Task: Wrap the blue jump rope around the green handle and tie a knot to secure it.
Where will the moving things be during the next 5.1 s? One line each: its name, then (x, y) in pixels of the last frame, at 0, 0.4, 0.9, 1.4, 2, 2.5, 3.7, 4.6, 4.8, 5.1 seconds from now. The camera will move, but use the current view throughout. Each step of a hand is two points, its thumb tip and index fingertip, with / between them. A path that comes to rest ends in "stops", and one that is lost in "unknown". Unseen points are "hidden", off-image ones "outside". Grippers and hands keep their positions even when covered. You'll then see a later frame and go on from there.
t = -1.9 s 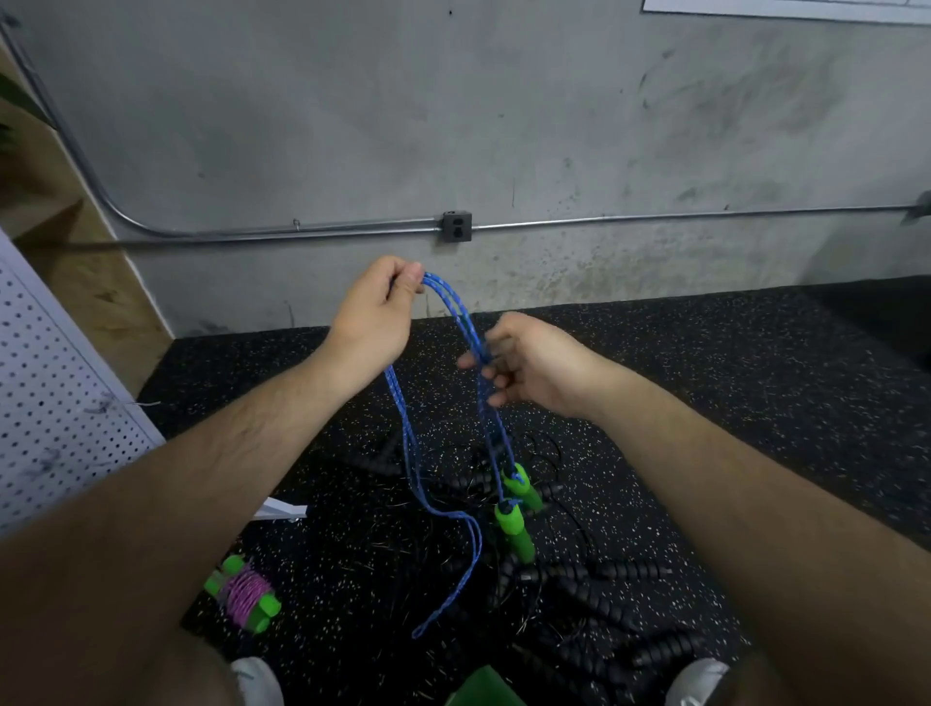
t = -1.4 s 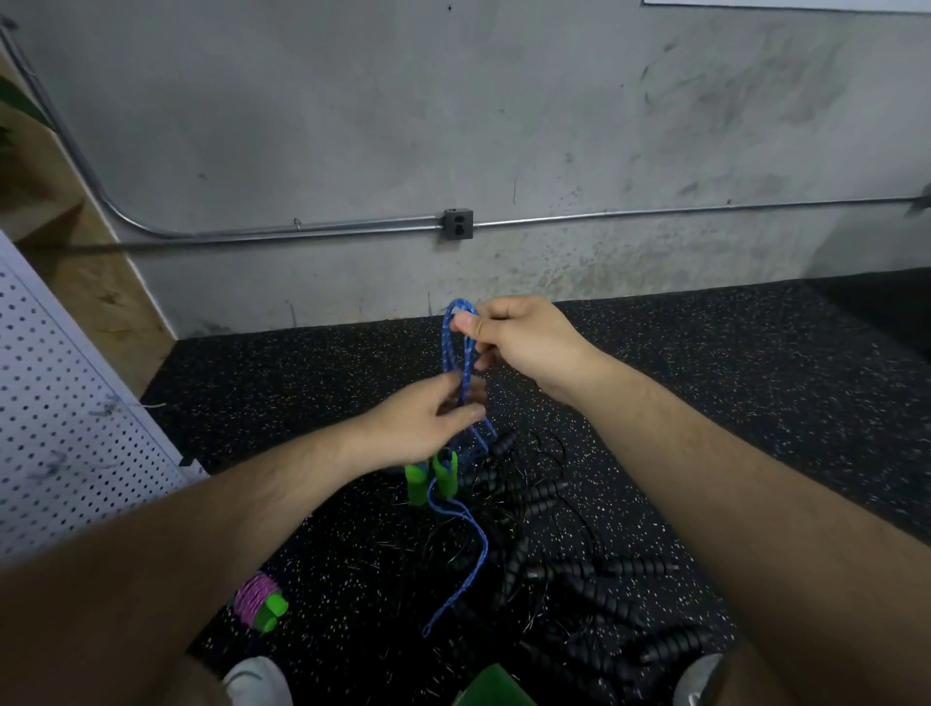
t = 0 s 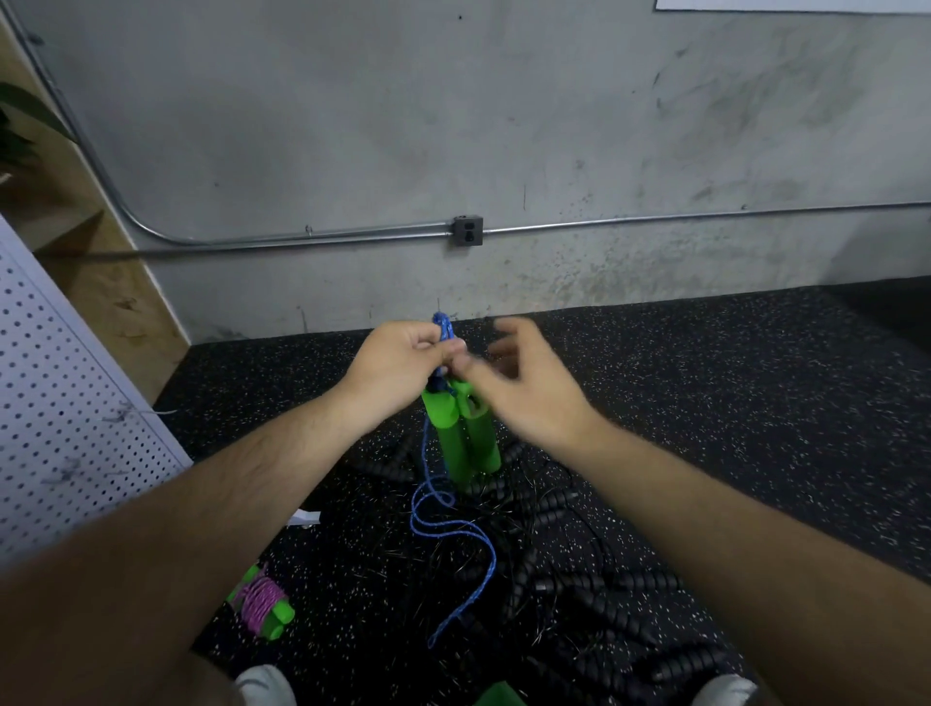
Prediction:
blue jump rope with green handles: (460, 425) (466, 378) (476, 401) (453, 379) (451, 370) (435, 341) (448, 373) (474, 397) (458, 374) (426, 357)
left hand: (467, 341)/(459, 359) (434, 315)/(443, 322) (457, 426)/(475, 337) (443, 401)/(443, 334) (441, 396)/(475, 351) (424, 369)/(451, 317) (428, 399)/(466, 357) (450, 416)/(491, 379) (434, 396)/(474, 356) (400, 390)/(440, 345)
right hand: (453, 362)/(490, 328) (465, 427)/(495, 359) (479, 430)/(492, 362) (483, 402)/(488, 352) (476, 392)/(497, 313) (399, 418)/(411, 386) (496, 370)/(519, 386) (525, 358)/(507, 356) (496, 399)/(484, 417) (468, 410)/(462, 438)

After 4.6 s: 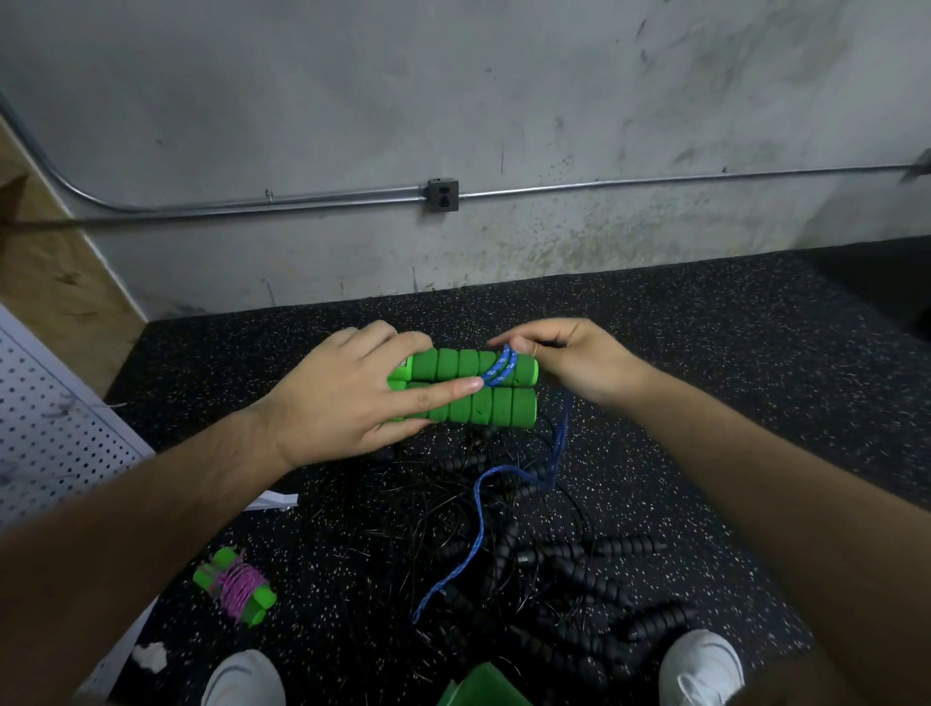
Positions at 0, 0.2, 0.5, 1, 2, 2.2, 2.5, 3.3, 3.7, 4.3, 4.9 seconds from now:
blue jump rope with green handles: (454, 387) (435, 361) (400, 343) (445, 425) (421, 386) (451, 422) (473, 415) (438, 388) (491, 439) (451, 350) (489, 435)
left hand: (428, 409)/(472, 369) (410, 386)/(453, 343) (373, 378)/(415, 329) (415, 443)/(466, 412) (397, 409)/(438, 367) (422, 441)/(468, 405) (444, 432)/(483, 383) (412, 416)/(440, 341) (457, 458)/(481, 373) (408, 385)/(411, 308) (454, 455)/(473, 377)
right hand: (507, 343)/(488, 341) (477, 386)/(465, 405) (447, 400)/(442, 428) (489, 374)/(497, 377) (465, 396)/(485, 418) (490, 377)/(498, 380) (506, 384)/(501, 385) (486, 390)/(505, 406) (513, 384)/(512, 382) (449, 406)/(445, 447) (508, 380)/(515, 381)

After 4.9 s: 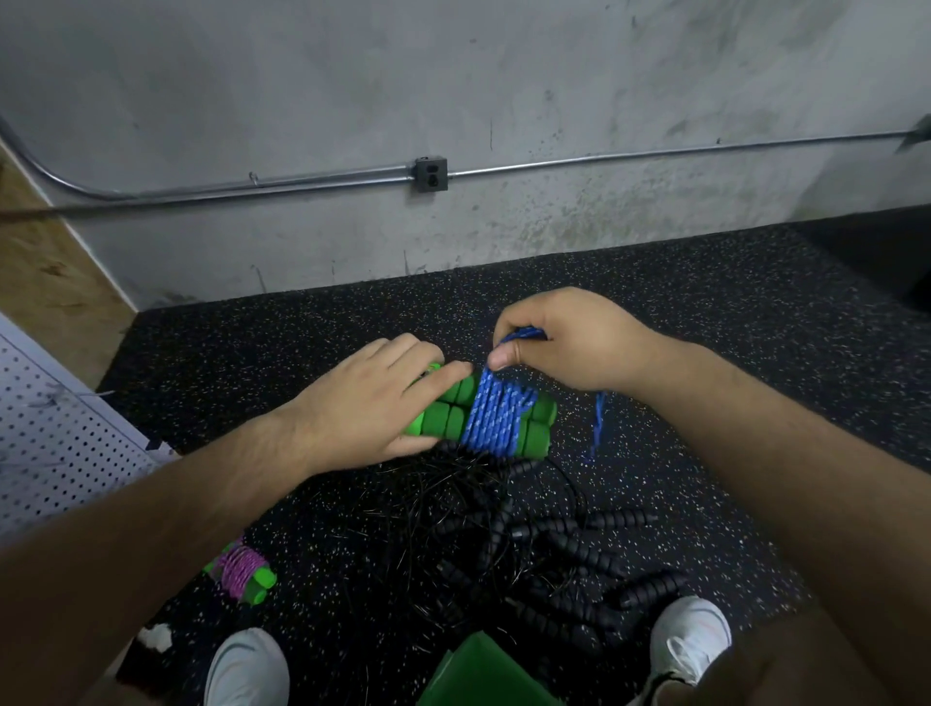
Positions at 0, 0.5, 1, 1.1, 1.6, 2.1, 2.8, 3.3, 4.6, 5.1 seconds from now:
blue jump rope with green handles: (473, 410) (462, 359) (428, 362) (429, 377) (512, 411) (439, 334) (434, 299) (411, 285) (433, 312) (433, 302)
left hand: (439, 431)/(456, 353) (437, 396)/(431, 313) (394, 399)/(407, 327) (395, 410)/(411, 337) (477, 433)/(474, 340) (409, 380)/(401, 303) (437, 349)/(421, 296) (413, 308)/(391, 247) (448, 355)/(425, 283) (430, 325)/(427, 292)
right hand: (490, 355)/(497, 356) (459, 399)/(455, 434) (433, 424)/(465, 445) (451, 395)/(478, 412) (508, 348)/(506, 351) (433, 391)/(462, 412) (435, 329)/(434, 316) (451, 294)/(475, 289) (443, 312)/(455, 313) (445, 298)/(452, 286)

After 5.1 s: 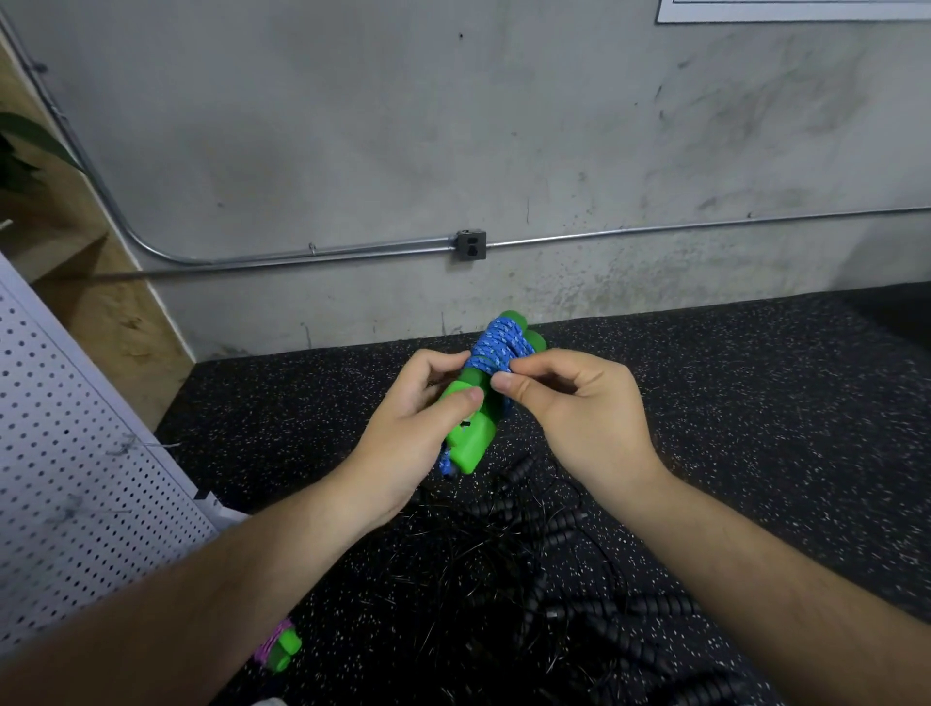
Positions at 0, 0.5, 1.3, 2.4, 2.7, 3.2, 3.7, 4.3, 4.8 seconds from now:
blue jump rope with green handles: (484, 381) (486, 378) (491, 370) (482, 383) (481, 385) (488, 394) (485, 386) (500, 403) (490, 393)
left hand: (479, 401)/(477, 371) (481, 401)/(477, 365) (491, 394)/(476, 354) (478, 387)/(468, 371) (479, 399)/(470, 372) (479, 399)/(486, 378) (478, 390)/(487, 375) (488, 384)/(489, 379) (480, 377)/(483, 371)
right hand: (496, 379)/(503, 368) (488, 375)/(507, 357) (505, 375)/(508, 370) (498, 384)/(489, 358) (501, 384)/(502, 363) (494, 391)/(498, 384) (501, 378)/(501, 372) (507, 369)/(508, 399) (503, 387)/(499, 395)

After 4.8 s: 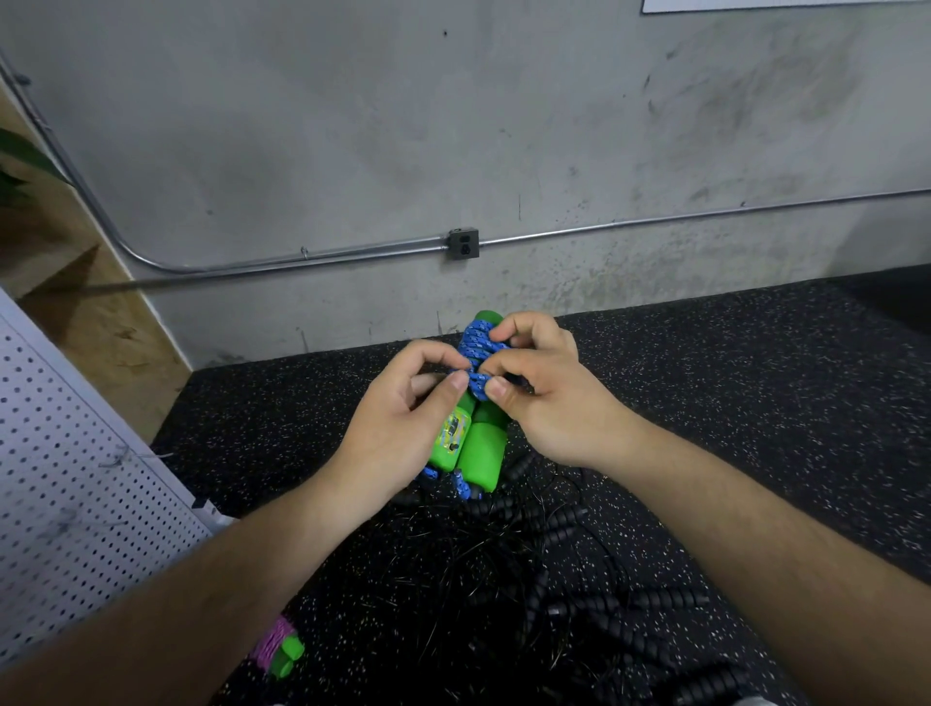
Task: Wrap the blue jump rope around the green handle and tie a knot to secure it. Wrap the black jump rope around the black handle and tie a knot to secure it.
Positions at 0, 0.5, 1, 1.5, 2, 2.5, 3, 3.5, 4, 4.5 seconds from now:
blue jump rope with green handles: (477, 393) (483, 371) (472, 375) (465, 385) (457, 399) (434, 415) (375, 400) (287, 461) (277, 580) (271, 587)
pink jump rope with green handles: (276, 645) (276, 645) (276, 645) (276, 645) (276, 645) (276, 645) (276, 645) (276, 645) (276, 645) (227, 602)
left hand: (466, 378)/(468, 372) (468, 376)/(473, 355) (463, 376)/(468, 369) (440, 378)/(446, 380) (432, 379)/(436, 374) (405, 371)/(412, 370) (368, 435)/(355, 358) (268, 493)/(265, 423) (253, 593)/(254, 545) (271, 677)/(269, 640)
right hand: (490, 387)/(486, 395) (491, 360)/(488, 367) (481, 367)/(476, 362) (471, 379)/(446, 354) (458, 411)/(452, 369) (450, 438)/(437, 370) (399, 429)/(394, 354) (314, 497)/(305, 431) (299, 605)/(299, 554) (296, 605)/(297, 567)

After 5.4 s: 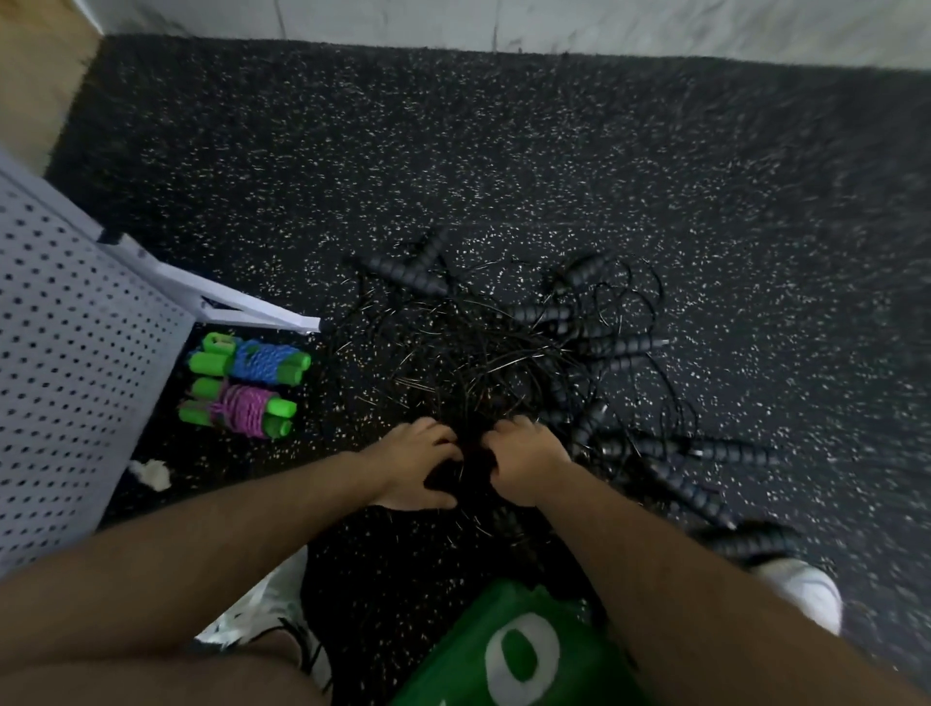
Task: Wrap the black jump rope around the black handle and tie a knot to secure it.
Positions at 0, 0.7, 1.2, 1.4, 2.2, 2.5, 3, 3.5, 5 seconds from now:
black jump rope with black handles: (471, 448) (526, 452) (571, 404) (634, 280) outside outside outside outside outside
left hand: (454, 498)/(458, 451) (520, 479)/(522, 458) (575, 442)/(553, 452) (608, 292)/(583, 319) unknown
right hand: (490, 466)/(488, 443) (539, 461)/(549, 471) (602, 367)/(594, 396) (698, 214)/(748, 265) outside/(899, 11) (848, 102)/(789, 132) unknown

